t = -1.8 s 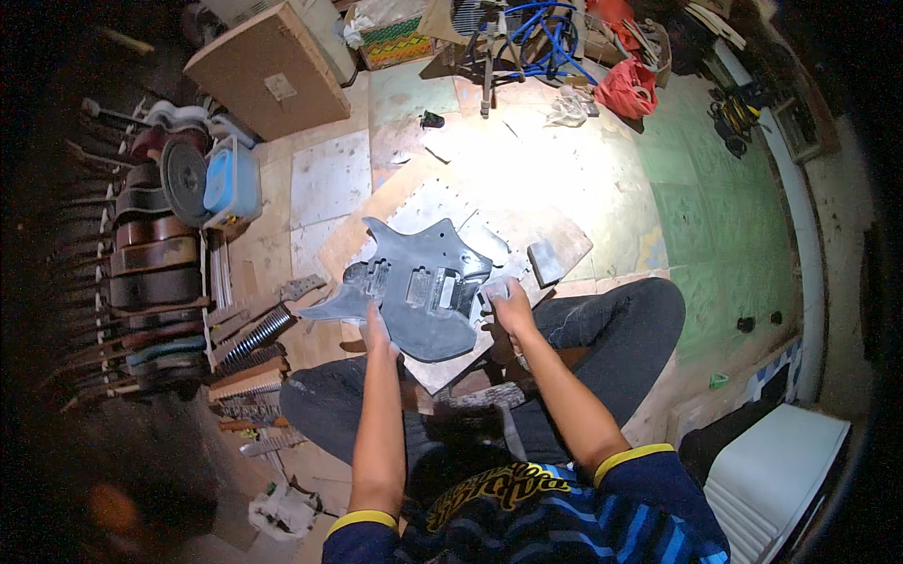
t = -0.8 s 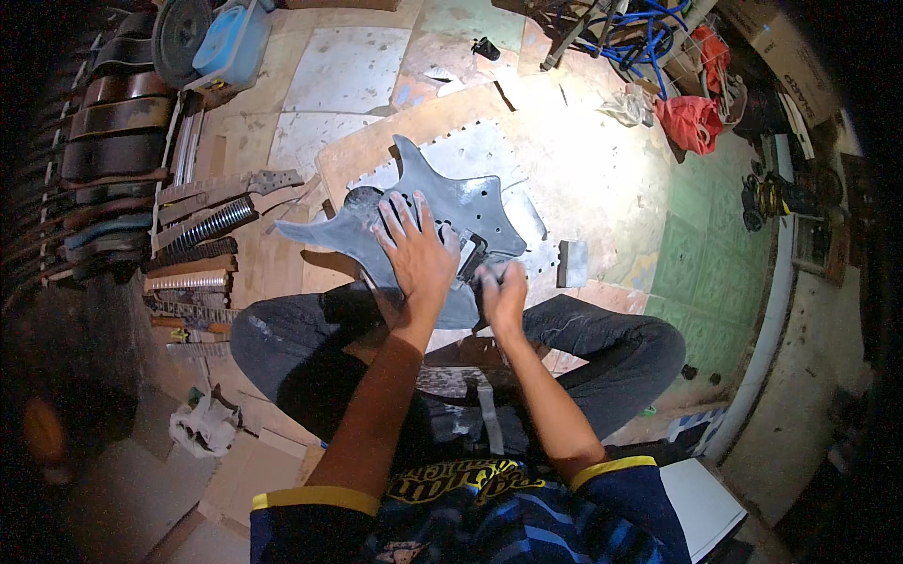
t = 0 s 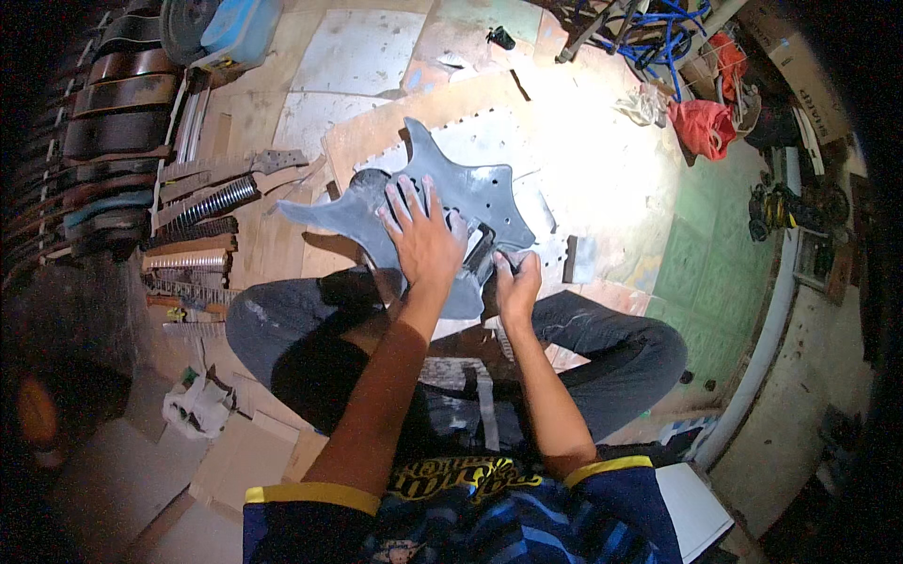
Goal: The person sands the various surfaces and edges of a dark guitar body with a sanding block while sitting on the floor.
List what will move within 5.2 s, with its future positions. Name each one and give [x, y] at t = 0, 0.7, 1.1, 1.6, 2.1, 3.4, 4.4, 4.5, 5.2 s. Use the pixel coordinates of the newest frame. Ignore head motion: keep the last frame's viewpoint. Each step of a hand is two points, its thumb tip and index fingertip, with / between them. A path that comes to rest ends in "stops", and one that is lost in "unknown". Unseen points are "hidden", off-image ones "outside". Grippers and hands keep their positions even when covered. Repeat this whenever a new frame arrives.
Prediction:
grey sandpaper piece: [509, 257] [494, 277] [524, 255] [518, 253] [509, 250] [500, 256] [497, 256] [502, 252] [523, 279]
right hand: [492, 264]/[503, 267] [489, 274]/[504, 279] [500, 262]/[511, 270] [500, 258]/[511, 264] [493, 261]/[505, 261] [493, 259]/[501, 262] [490, 263]/[495, 269] [490, 261]/[495, 268] [523, 271]/[522, 272]

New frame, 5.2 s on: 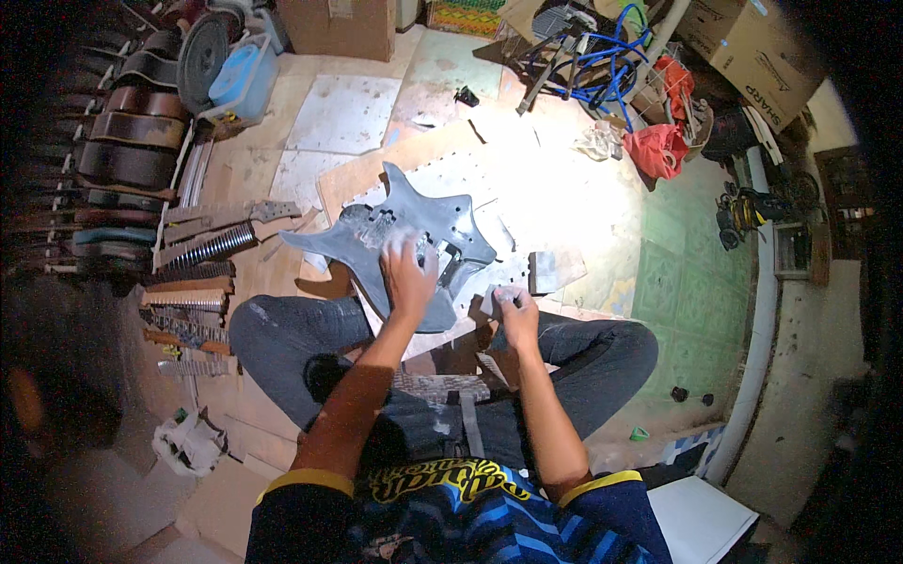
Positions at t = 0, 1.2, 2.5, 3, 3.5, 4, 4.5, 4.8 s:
grey sandpaper piece: [498, 299] [426, 298] [466, 296] [478, 278] [477, 282] [487, 283] [476, 292] [481, 282]
dark sanding block: [542, 272] [544, 265] [480, 312] [484, 288] [476, 288] [481, 288] [471, 298] [475, 288]
left hand: [428, 249]/[417, 230] [444, 305]/[437, 296] [467, 309]/[461, 288] [439, 265]/[422, 234] [443, 275]/[431, 228] stops
right hand: [497, 290]/[497, 293] [526, 265]/[548, 252] [472, 315]/[483, 290] [482, 292]/[495, 274] [475, 312]/[472, 289] [488, 305]/[486, 281] [476, 316]/[471, 293] [480, 305]/[482, 282]

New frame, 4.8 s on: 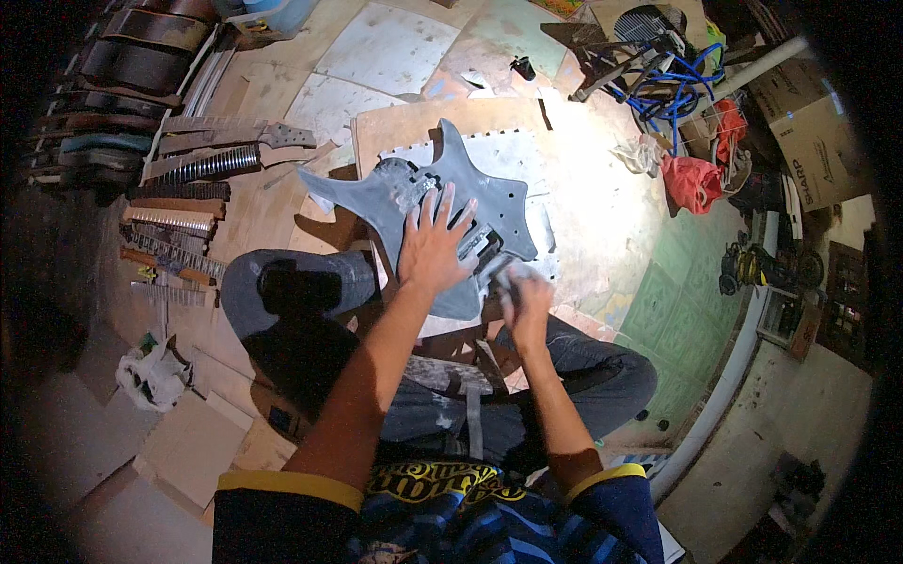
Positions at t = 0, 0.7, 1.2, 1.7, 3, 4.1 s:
grey sandpaper piece: [505, 272] [504, 275] [496, 280] [539, 271] [526, 265] [538, 262]
dark sanding block: [502, 281] [502, 283] [493, 290] [536, 295] [523, 275] [534, 272]
left hand: [471, 257]/[474, 201] [471, 256]/[473, 203] [471, 255]/[472, 200] [475, 243]/[471, 197] [491, 252]/[473, 202] [492, 250]/[474, 201]
right hand: [498, 296]/[507, 273] [497, 293]/[510, 273] [489, 296]/[501, 276] [526, 297]/[550, 284] [520, 278]/[537, 262] [534, 271]/[551, 259]

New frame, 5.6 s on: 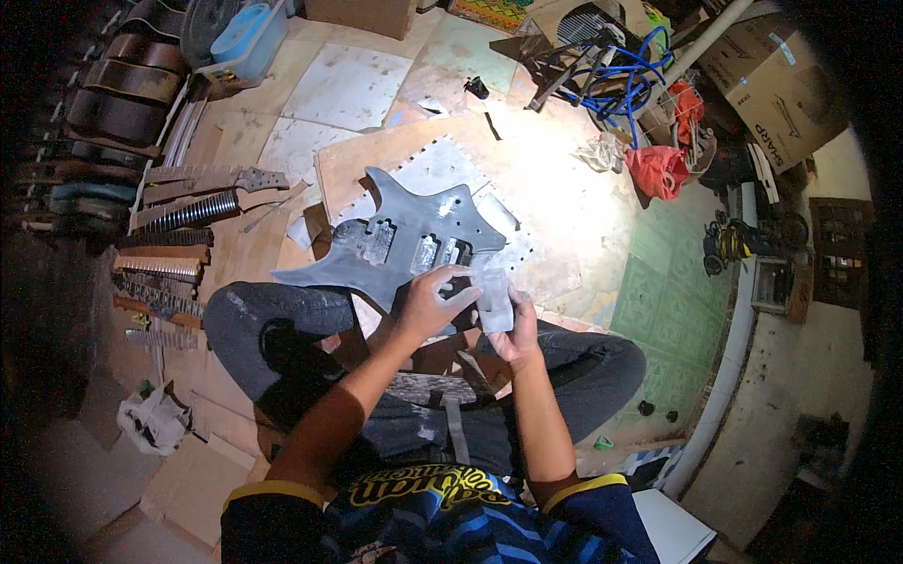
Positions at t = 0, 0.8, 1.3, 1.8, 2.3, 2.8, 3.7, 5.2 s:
grey sandpaper piece: [490, 283] [492, 318] [507, 278] [486, 280] [487, 275] [487, 274] [486, 276] [547, 284]
dark sanding block: [497, 313] [492, 339] [508, 286] [485, 289] [486, 283] [485, 280] [483, 283] [547, 291]
left hand: [474, 290]/[469, 275] [479, 314]/[466, 296] [433, 257]/[405, 232] [440, 267]/[404, 233] [441, 269]/[404, 232] [441, 267]/[404, 234] [439, 267]/[404, 232] [481, 315]/[473, 265]
right hand: [513, 283]/[490, 274] [513, 305]/[478, 301] [498, 288]/[515, 268] [487, 296]/[491, 265] [487, 295]/[491, 262] [488, 292]/[494, 260] [487, 296]/[493, 263] [538, 288]/[558, 276]

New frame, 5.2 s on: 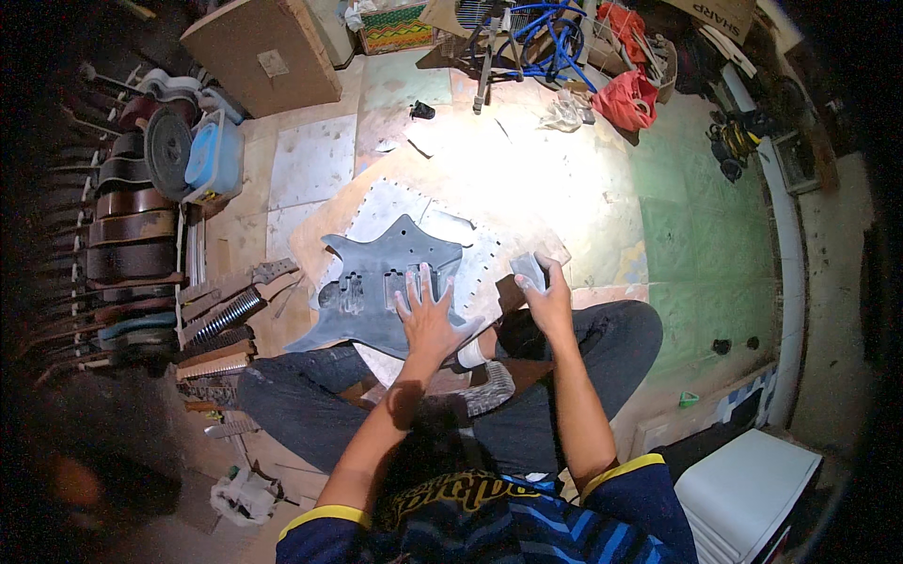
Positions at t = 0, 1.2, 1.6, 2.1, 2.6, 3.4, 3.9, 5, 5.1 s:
grey sandpaper piece: [528, 269] [504, 263] [503, 265] [490, 276] [461, 294] [473, 304] [497, 264] [474, 305] [477, 302]
dark sanding block: [531, 276] [507, 268] [507, 270] [493, 282] [462, 301] [472, 309] [501, 271] [509, 263] [509, 263]
left hand: [477, 322]/[452, 279] [469, 320]/[441, 277] [470, 324]/[437, 287] [413, 291]/[380, 272] [397, 280]/[354, 255] [403, 279]/[359, 252] [404, 281]/[360, 252] [460, 316]/[457, 312] [460, 315]/[458, 313]
right hand: [518, 277]/[538, 256] [494, 271]/[512, 249] [495, 274]/[513, 255] [487, 289]/[498, 263] [459, 314]/[450, 292] [473, 325]/[460, 305] [502, 267]/[506, 254] [468, 316]/[472, 312] [472, 315]/[478, 308]

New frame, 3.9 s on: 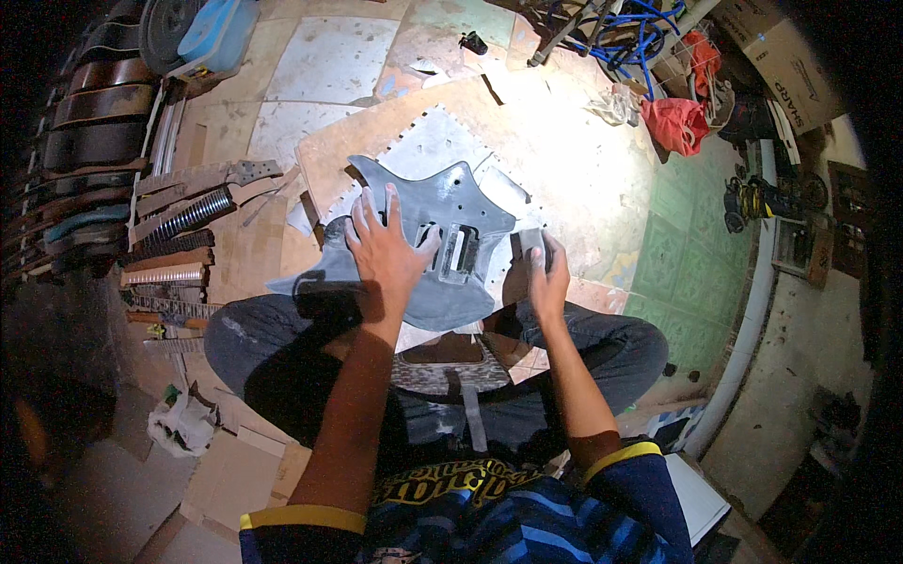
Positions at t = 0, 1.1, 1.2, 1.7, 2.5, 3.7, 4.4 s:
grey sandpaper piece: [532, 243] [507, 284] [510, 281] [502, 274] [494, 277] stops
left hand: [431, 232]/[390, 184] [492, 294]/[486, 286] [492, 294]/[485, 287] [446, 244]/[428, 223] [437, 231]/[402, 194] stops
right hand: [538, 249]/[543, 236] [497, 295]/[498, 289] [499, 294]/[504, 285] [495, 281]/[497, 274] [489, 289]/[491, 279] [481, 281]/[489, 278] [480, 281]/[486, 277]

